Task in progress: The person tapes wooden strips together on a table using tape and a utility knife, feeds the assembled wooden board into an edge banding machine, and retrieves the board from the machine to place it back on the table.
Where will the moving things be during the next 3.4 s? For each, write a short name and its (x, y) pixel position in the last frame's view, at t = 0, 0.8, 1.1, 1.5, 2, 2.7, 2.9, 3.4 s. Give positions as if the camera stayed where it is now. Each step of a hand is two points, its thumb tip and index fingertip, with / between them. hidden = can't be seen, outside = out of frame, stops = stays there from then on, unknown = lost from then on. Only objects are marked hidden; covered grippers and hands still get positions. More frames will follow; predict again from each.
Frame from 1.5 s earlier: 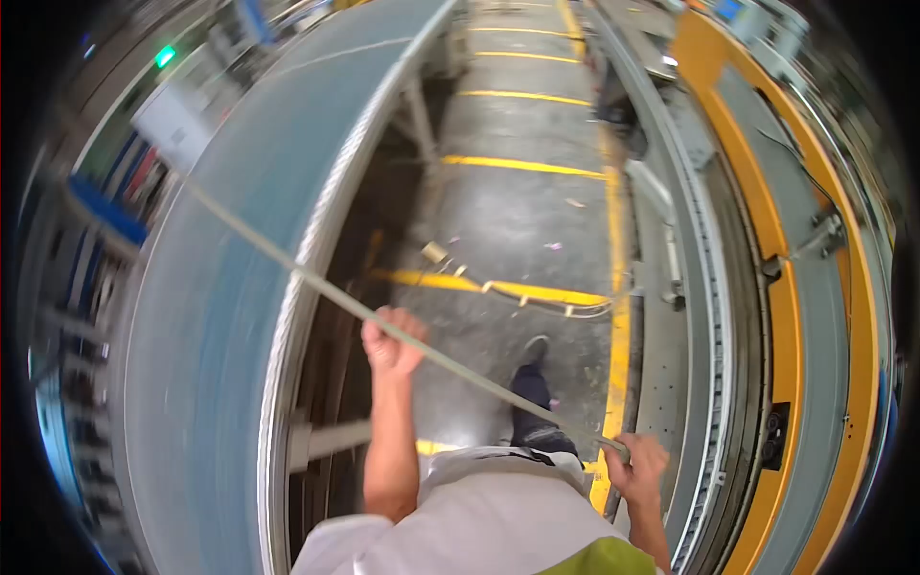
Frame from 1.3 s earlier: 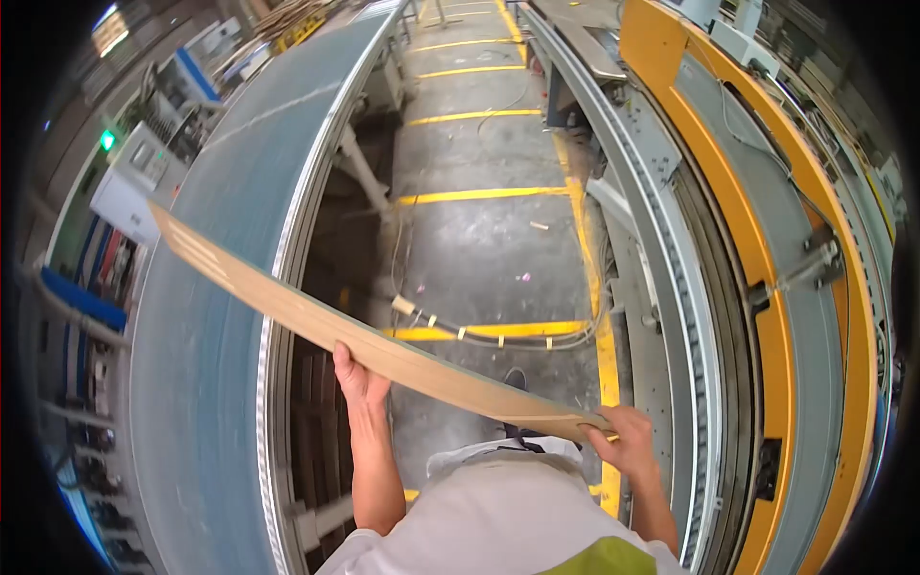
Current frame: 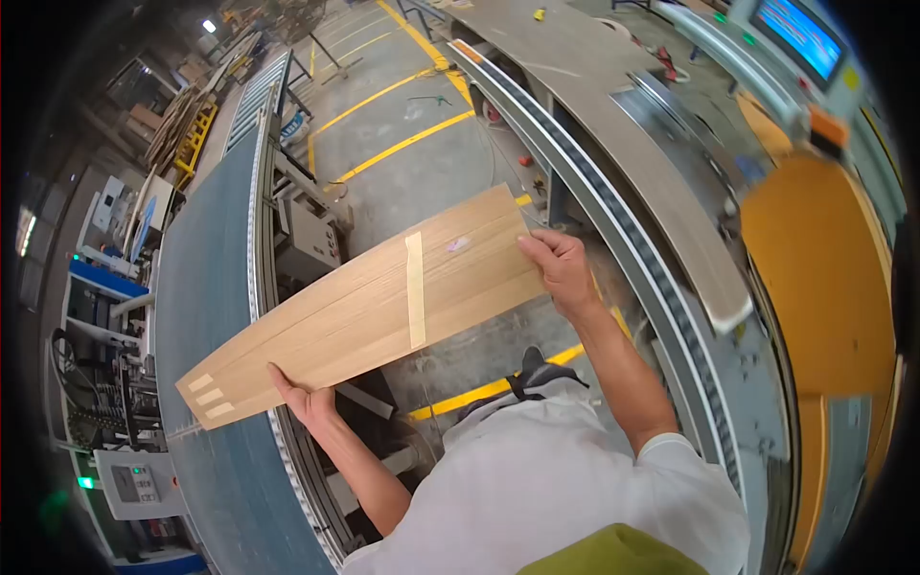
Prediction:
taped wooden strip board: (359, 313) (358, 63) (411, 24) (451, 27) (477, 17) (527, 30) (524, 21) (525, 21)
yellow utility knife: (539, 14) (539, 14) (539, 14) (539, 14) (544, 15) (577, 44) stops
left hand: (267, 361)/(279, 345) (306, 75)/(316, 76) (372, 28)/(379, 31) (417, 11)/(423, 15) outside/(452, 5) (518, 12)/(524, 18) (517, 13)/(521, 21) (532, 29)/(543, 22)
right hand: (522, 241)/(512, 237) (416, 66)/(412, 69) (482, 28)/(483, 31) (566, 28)/(569, 36) (540, 21)/(551, 23) (557, 34)/(564, 36) (549, 40)/(557, 42) (554, 44)/(559, 47)

